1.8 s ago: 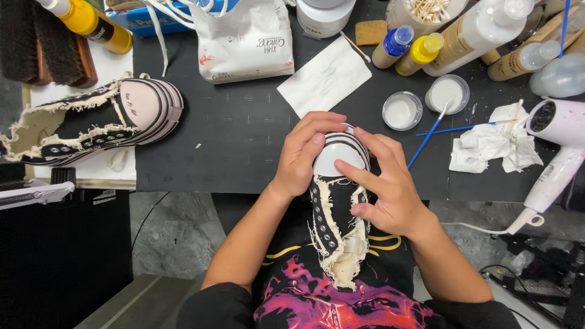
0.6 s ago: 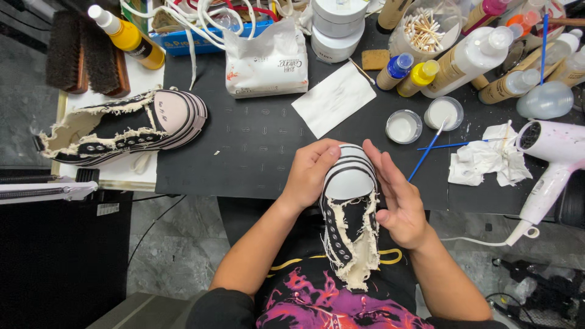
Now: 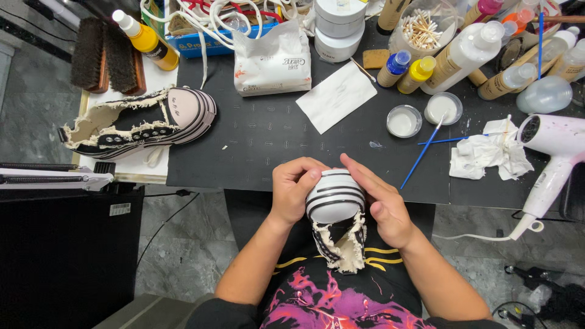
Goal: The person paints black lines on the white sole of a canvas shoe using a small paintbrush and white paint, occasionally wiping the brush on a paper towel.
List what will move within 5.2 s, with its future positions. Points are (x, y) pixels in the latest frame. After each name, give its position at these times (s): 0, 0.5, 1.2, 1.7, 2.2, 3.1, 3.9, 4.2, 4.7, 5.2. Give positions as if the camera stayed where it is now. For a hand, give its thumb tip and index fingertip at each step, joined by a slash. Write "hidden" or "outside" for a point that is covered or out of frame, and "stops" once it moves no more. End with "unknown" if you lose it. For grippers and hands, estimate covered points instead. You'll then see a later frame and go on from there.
black canvas sneaker with white toe cap: (337, 215) (333, 234) (340, 224) (363, 154) (376, 134) (370, 136) (366, 166) (366, 171) (358, 183) (372, 186)
black canvas sneaker with pinkish toe cap: (141, 122) (141, 122) (141, 122) (141, 122) (141, 122) (141, 122) (190, 130) (250, 161) (272, 176) (275, 175)
left hand: (317, 170)/(326, 175) (313, 192)/(325, 201) (320, 167)/(321, 168) (285, 127)/(285, 120) (288, 176)/(286, 145) (237, 161)/(210, 140) (151, 161)/(141, 166) (235, 200)/(235, 203) (223, 197)/(215, 183) (230, 188)/(248, 189)
right hand: (377, 207)/(348, 169) (372, 222)/(354, 199) (389, 216)/(338, 185) (455, 144)/(388, 123) (466, 147)/(411, 116) (445, 135)/(401, 102) (434, 128)/(346, 122) (429, 147)/(364, 128) (412, 146)/(363, 141) (427, 138)/(376, 135)

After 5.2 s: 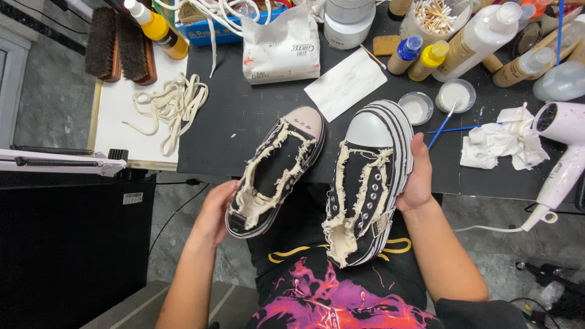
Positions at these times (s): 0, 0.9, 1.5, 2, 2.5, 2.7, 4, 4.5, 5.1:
black canvas sneaker with white toe cap: (369, 181) (373, 161) (361, 157) (361, 157) (367, 159) (371, 159) (389, 152) (400, 146) (400, 141)
black canvas sneaker with pinkish toe cap: (276, 170) (263, 143) (265, 146) (269, 145) (263, 149) (262, 149) (250, 140) (237, 130) (237, 130)
left hand: (232, 181)/(250, 184) (262, 193)/(243, 167) (266, 193)/(249, 169) (262, 193)/(250, 166) (255, 188)/(249, 165) (257, 190)/(249, 166) (251, 180)/(237, 160) (275, 196)/(263, 174) (271, 182)/(256, 162)
right hand: (423, 134)/(374, 131) (419, 108)/(376, 110) (395, 108)/(370, 109) (397, 108)/(370, 109) (410, 110)/(378, 109) (416, 111)/(381, 109) (439, 108)/(371, 115) (454, 101)/(383, 112) (453, 95)/(384, 106)

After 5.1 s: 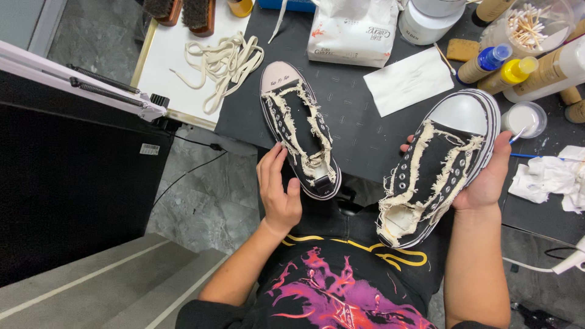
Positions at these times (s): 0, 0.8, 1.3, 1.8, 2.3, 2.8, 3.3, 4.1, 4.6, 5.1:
black canvas sneaker with white toe cap: (439, 167) (446, 161) (423, 165) (393, 155) (322, 119) (234, 110) (196, 96) (179, 76) (200, 73) (239, 107)
black canvas sneaker with pinkish toe cap: (300, 130) (300, 130) (300, 130) (300, 130) (300, 130) (300, 130) (300, 130) (300, 130) (296, 113) (409, 128)
left hand: (296, 177)/(284, 152) (291, 155)/(272, 140) (305, 200)/(294, 193) (332, 207)/(326, 192) (236, 153)/(237, 158) (141, 170)/(154, 175) (148, 141)/(155, 152) (150, 119)/(160, 132) (146, 122)/(158, 138) (154, 135)/(161, 150)
right hand: (516, 134)/(430, 126) (522, 127)/(435, 119) (506, 128)/(444, 110) (501, 116)/(435, 88) (423, 146)/(415, 156) outside (385, 313)/(370, 325) (315, 198)/(325, 150) (329, 186)/(343, 154) (443, 200)/(466, 156)

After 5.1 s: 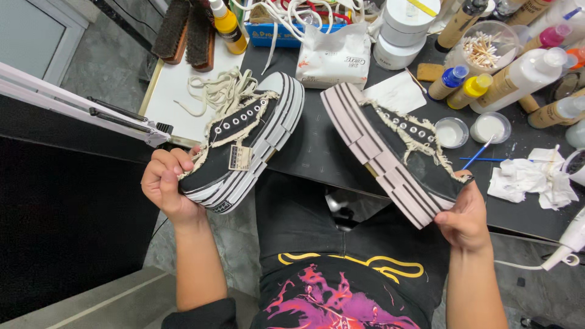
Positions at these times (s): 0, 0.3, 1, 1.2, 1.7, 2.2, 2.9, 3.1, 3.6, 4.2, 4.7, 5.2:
black canvas sneaker with white toe cap: (245, 142) (254, 149) (240, 136) (239, 131) (250, 123) (261, 125) stops
black canvas sneaker with pinkish toe cap: (393, 154) (403, 151) (408, 160) (412, 155) (397, 162) (393, 169) (371, 175) (369, 174) (395, 161) (388, 165) (398, 126) (392, 146)
blue paintbrush with silver ferrule: (477, 154) (477, 154) (477, 154) (477, 154) (477, 154) (477, 154) (477, 154) (477, 154) (477, 154) (470, 172) (584, 143) (547, 115)
left hand: (171, 170)/(176, 183) (169, 172)/(180, 185) (190, 164)/(191, 179) (180, 155)/(184, 170) (209, 151)/(206, 166) (249, 161)/(237, 164) (320, 155)/(324, 121) (329, 162)/(326, 124) (329, 177)/(333, 137) (328, 152)/(339, 130) (329, 147)/(338, 129) (319, 154)/(325, 132)
right hand: (435, 217)/(451, 176) (442, 214)/(457, 173) (437, 225)/(457, 187) (440, 224)/(460, 195) (427, 232)/(446, 194) (422, 242)/(441, 207) (371, 256)/(392, 249) (369, 257)/(387, 250) (386, 287)/(384, 245) (462, 185)/(457, 167) (559, 144)/(548, 147) (515, 121)/(512, 127)

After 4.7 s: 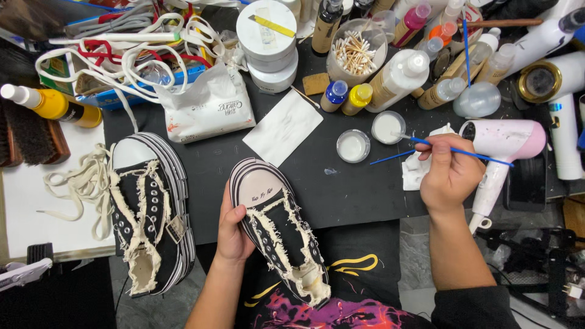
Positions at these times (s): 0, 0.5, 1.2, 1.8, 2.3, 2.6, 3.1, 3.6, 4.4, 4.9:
black canvas sneaker with pinkish toe cap: (277, 230) (274, 238) (268, 239) (270, 236) (270, 241) (270, 242) (270, 242) (270, 242) (274, 239) (276, 235)
blue paintbrush with silver ferrule: (454, 150) (422, 119) (422, 120) (421, 119) (418, 125) (415, 124) (415, 114) (438, 113) (407, 120) (412, 120)
left hand: (241, 207)/(248, 173) (234, 218)/(235, 181) (235, 217)/(222, 181) (238, 209)/(224, 179) (233, 207)/(219, 184) (232, 209)/(218, 185) (232, 210)/(217, 185) (233, 211)/(218, 186) (237, 197)/(222, 183) (234, 192)/(223, 173)
right hand: (440, 137)/(433, 139) (402, 117)/(402, 121) (413, 118)/(408, 122) (413, 119)/(409, 124) (401, 122)/(401, 127) (398, 121)/(400, 126) (400, 116)/(402, 123) (429, 109)/(423, 118) (396, 119)/(397, 127) (395, 116)/(397, 124)

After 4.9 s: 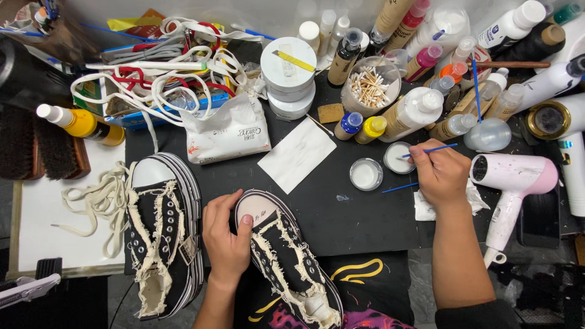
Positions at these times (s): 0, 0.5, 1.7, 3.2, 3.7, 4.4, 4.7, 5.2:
black canvas sneaker with pinkish toe cap: (288, 260) (287, 263) (302, 270) stops
blue paintbrush with silver ferrule: (430, 150) (425, 148) (452, 156) (444, 152) (443, 153) (442, 153) (444, 155) (448, 162)
flat white paper towel: (296, 154) (296, 154) (304, 153) (300, 154) (313, 159) (316, 171) stops
left hand: (248, 214)/(237, 193) (252, 219)/(238, 197) (287, 176)/(284, 154) (303, 155)/(295, 121) (316, 163)/(313, 144) (305, 167)/(327, 160) (303, 195)/(313, 174) (310, 204)/(316, 190)
right hand: (410, 145)/(412, 152) (410, 146)/(410, 151) (437, 143)/(432, 153) (432, 143)/(426, 152) (432, 144)/(426, 153) (431, 144)/(425, 154) (432, 145)/(426, 155) (439, 150)/(430, 157)

